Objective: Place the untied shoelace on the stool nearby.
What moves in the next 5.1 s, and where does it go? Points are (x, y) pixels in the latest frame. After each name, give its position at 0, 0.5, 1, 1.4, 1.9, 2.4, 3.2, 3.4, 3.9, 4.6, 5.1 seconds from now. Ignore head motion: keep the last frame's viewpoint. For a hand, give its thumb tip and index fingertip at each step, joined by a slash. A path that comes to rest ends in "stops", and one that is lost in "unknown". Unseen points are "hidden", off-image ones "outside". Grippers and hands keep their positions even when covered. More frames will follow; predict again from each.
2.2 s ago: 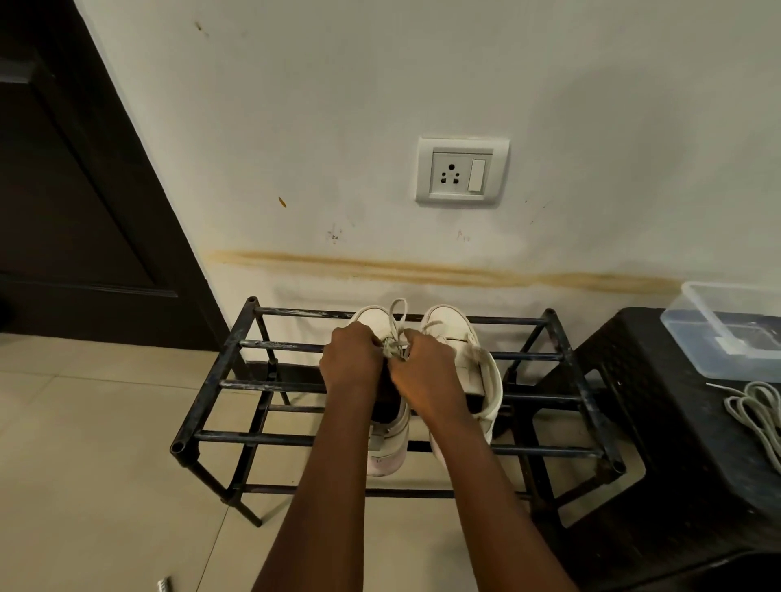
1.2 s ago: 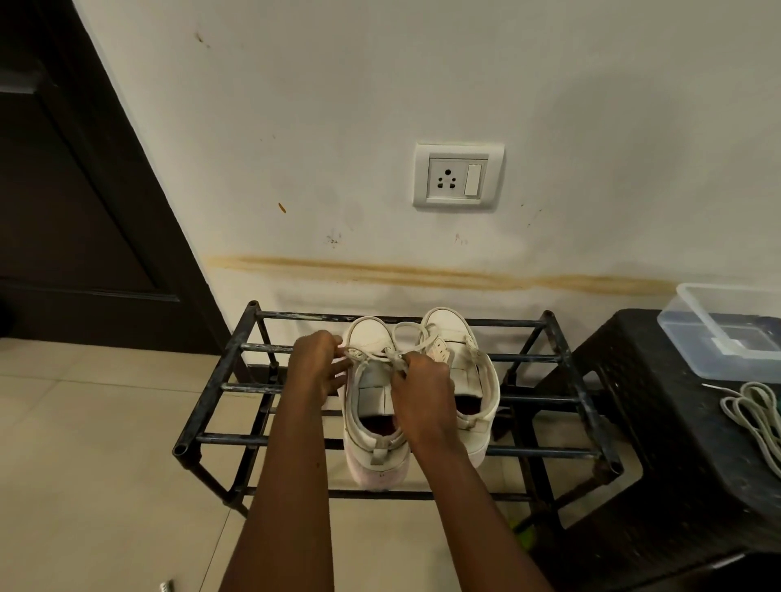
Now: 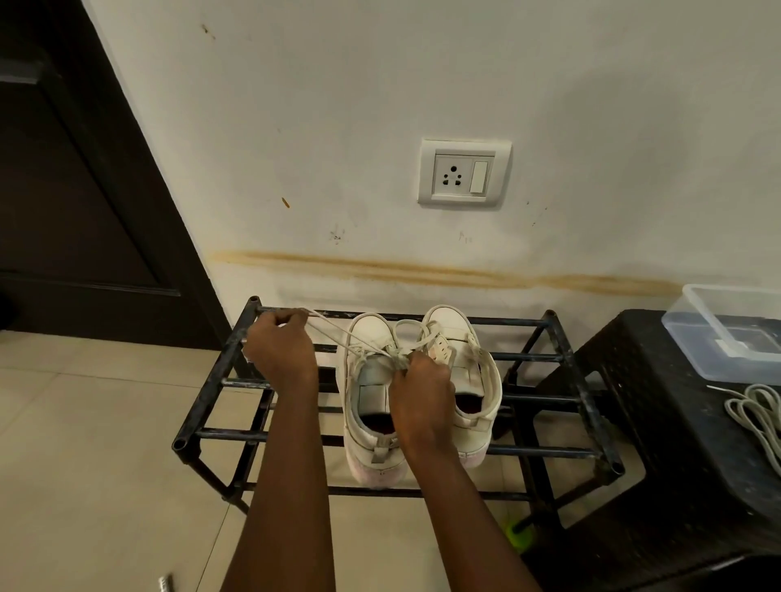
off-white shoelace: (360, 344) (402, 346) (378, 346) (353, 343) (401, 343) (383, 345) (380, 344) (399, 342) (396, 347) (392, 349) (367, 346)
left hand: (299, 311)/(294, 309) (387, 362)/(394, 346) (347, 330)/(349, 326) (267, 312)/(260, 307) (395, 363)/(398, 352) (355, 336)/(358, 325) (358, 340)/(347, 329) (379, 350)/(384, 344) (374, 339)/(372, 345) (379, 341)/(386, 337) (333, 330)/(348, 329)

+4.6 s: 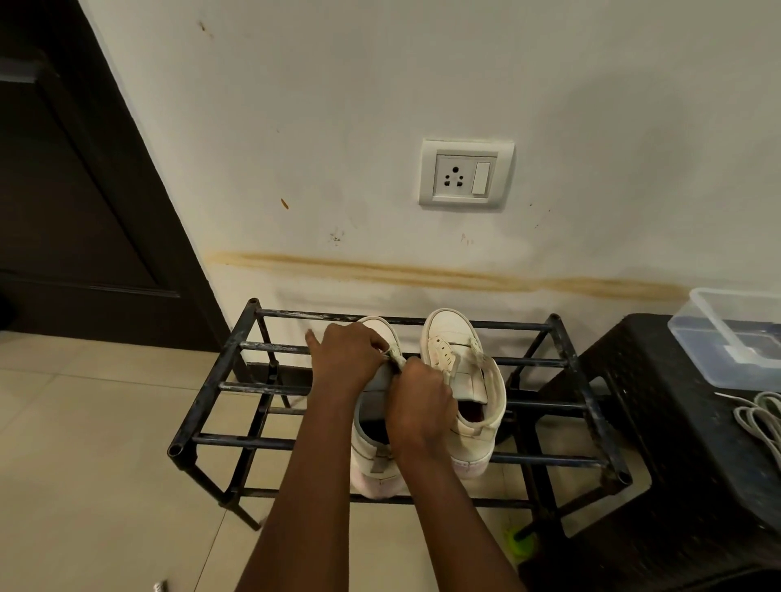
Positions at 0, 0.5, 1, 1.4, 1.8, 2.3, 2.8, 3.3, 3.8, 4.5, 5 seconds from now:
off-white shoelace: (392, 353) (366, 350) (376, 353) (381, 354) (349, 349) (349, 358) (383, 354) (344, 360) (340, 364) (362, 358) (382, 350)
left hand: (378, 345)/(385, 341) (331, 334)/(347, 333) (376, 328)/(374, 322) (371, 340)/(373, 341) (288, 332)/(295, 328) (321, 314)/(315, 300) (376, 340)/(376, 341) (272, 322)/(256, 316) (298, 327)/(302, 330) (363, 382)/(359, 382) (356, 385)/(355, 385)
right hand: (411, 364)/(411, 362) (411, 365)/(411, 363) (412, 365)/(410, 363) (412, 365)/(410, 364) (410, 366)/(409, 362) (410, 366)/(409, 364) (412, 366)/(410, 365) (411, 365)/(410, 365) (390, 355)/(390, 343) (377, 350)/(374, 350) (405, 343)/(401, 345)

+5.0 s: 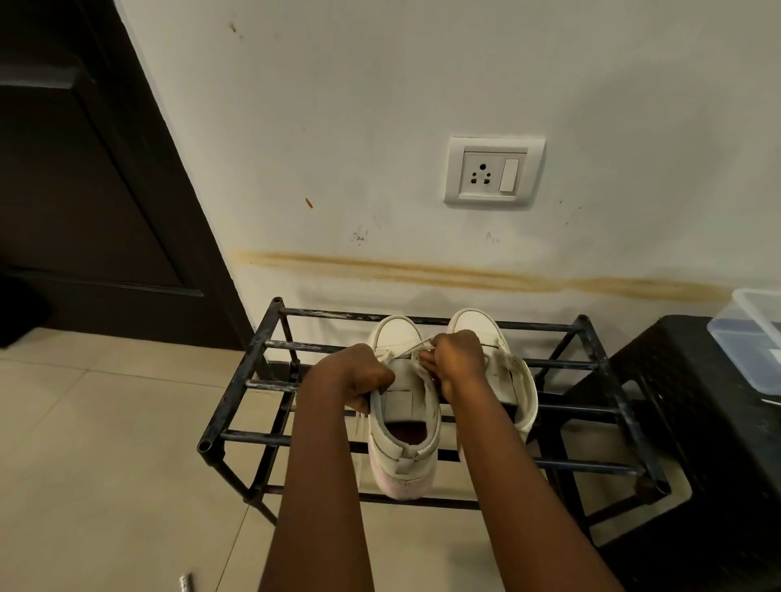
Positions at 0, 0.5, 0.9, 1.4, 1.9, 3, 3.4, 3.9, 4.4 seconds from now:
off-white shoelace: (408, 350) (391, 357) (429, 342) (388, 358) (418, 341) (409, 346) (458, 339) (420, 334) (397, 351)
left hand: (382, 385)/(381, 385) (386, 379)/(382, 381) (380, 391)/(381, 391) (386, 382)/(383, 383) (380, 386)/(380, 389) (381, 381)/(377, 385) (381, 391)/(378, 391) (386, 349)/(387, 345) (361, 350)/(365, 359)
right hand: (431, 344)/(428, 345) (414, 344)/(414, 330) (495, 309)/(491, 310) (397, 355)/(400, 340) (470, 309)/(462, 309) (436, 329)/(434, 336) (507, 302)/(498, 306) (456, 334)/(449, 298) (431, 368)/(428, 360)

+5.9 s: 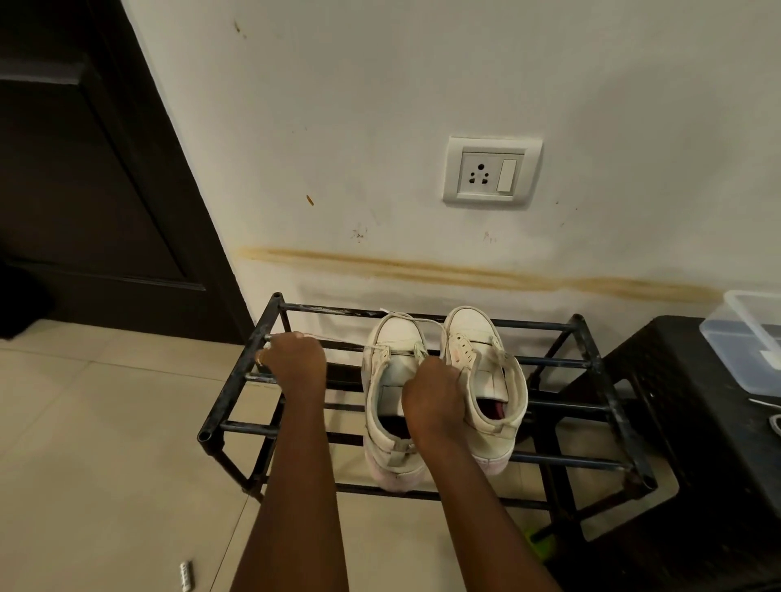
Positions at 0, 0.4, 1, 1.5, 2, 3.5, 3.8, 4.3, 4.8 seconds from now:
off-white shoelace: (360, 344) (344, 341) (367, 347) (319, 335) (307, 308) (386, 304) (393, 301) (667, 340) outside
left hand: (289, 333)/(284, 330) (308, 319)/(300, 299) (337, 333)/(336, 337) (256, 333)/(245, 320) (274, 284)/(291, 287) (367, 281)/(376, 281) (383, 278)/(395, 285) (598, 371)/(606, 382) outside
right hand: (428, 373)/(424, 369) (425, 371)/(423, 367) (424, 372)/(424, 369) (422, 370)/(425, 366) (361, 331)/(373, 291) (355, 318)/(371, 285) (380, 293)/(369, 284) (653, 305)/(641, 309) outside

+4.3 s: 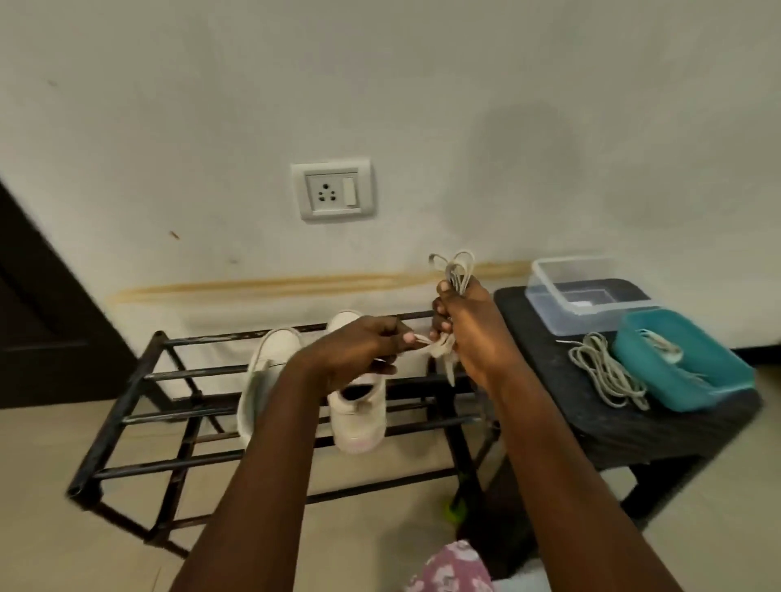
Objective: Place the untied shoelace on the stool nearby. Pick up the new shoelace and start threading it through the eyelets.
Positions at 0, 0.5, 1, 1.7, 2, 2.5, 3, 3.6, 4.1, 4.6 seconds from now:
off-white shoelace: (449, 305) (588, 315) (602, 368) stops
white shoelace: (661, 345) (661, 345) (661, 345) (662, 348) (629, 315) (508, 327) (353, 298) (399, 343) (386, 305) (391, 379)
left hand: (414, 340)/(418, 348) (577, 339)/(582, 333) (559, 340)/(560, 351) (654, 357)/(658, 338) (639, 338)/(641, 327) (524, 291)/(492, 287) (335, 278)/(344, 263) (376, 291)/(371, 294) (376, 293)/(375, 299) (353, 334)/(359, 328)
right hand: (440, 281)/(432, 285) (599, 334)/(619, 312) (695, 317)/(694, 309) (681, 362)/(681, 351) (712, 326)/(714, 304) (511, 305)/(520, 321) (363, 290)/(378, 292) (415, 334)/(409, 320) (395, 307)/(390, 303) (383, 323)/(377, 326)

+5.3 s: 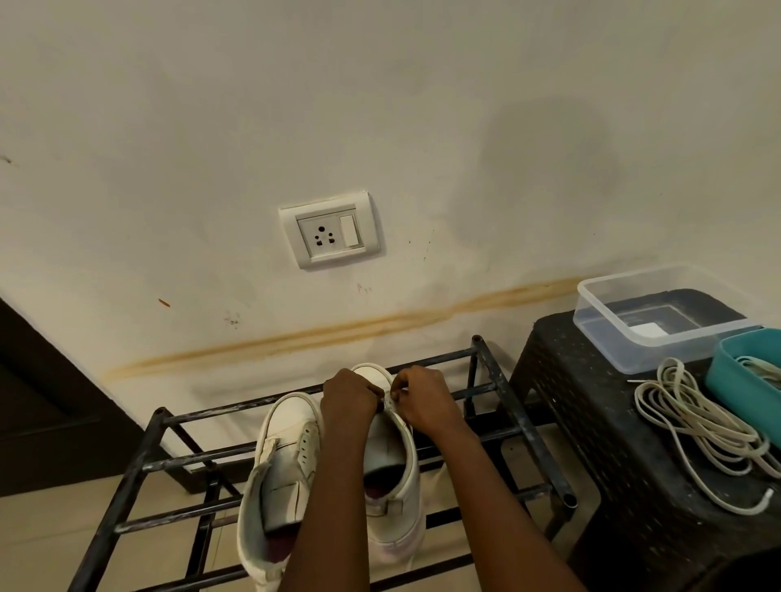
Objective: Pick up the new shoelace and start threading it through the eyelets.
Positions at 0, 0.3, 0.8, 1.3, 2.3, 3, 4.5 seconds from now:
white shoelace: (392, 393) (397, 388) (381, 383) (370, 358) (344, 413) (339, 407) (331, 412)
left hand: (376, 403)/(374, 387) (362, 383)/(366, 384) (370, 394)/(357, 388) (338, 402)/(334, 431) (338, 410)/(340, 423) (310, 399)/(323, 390) (280, 365)/(299, 337)
right hand: (398, 386)/(392, 388) (404, 380)/(389, 375) (374, 367)/(373, 361) (361, 341)/(352, 338) (355, 399)/(356, 396) (369, 407)/(367, 382) (399, 408)/(401, 394)

